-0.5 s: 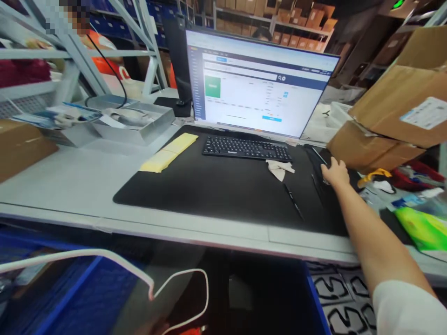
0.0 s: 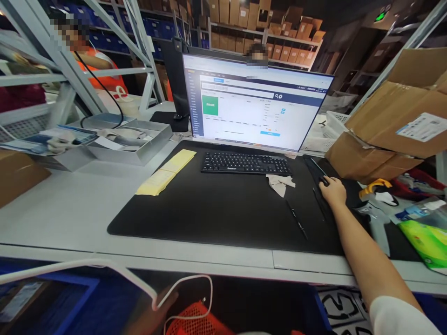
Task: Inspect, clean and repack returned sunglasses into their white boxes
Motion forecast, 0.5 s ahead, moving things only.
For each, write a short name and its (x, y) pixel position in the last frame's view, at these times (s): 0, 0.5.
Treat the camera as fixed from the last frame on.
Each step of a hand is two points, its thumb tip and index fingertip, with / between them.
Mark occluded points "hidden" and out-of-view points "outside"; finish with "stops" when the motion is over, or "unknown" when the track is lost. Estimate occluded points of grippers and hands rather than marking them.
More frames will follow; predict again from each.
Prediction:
left hand: (179, 292)/(180, 289) outside/(194, 306)

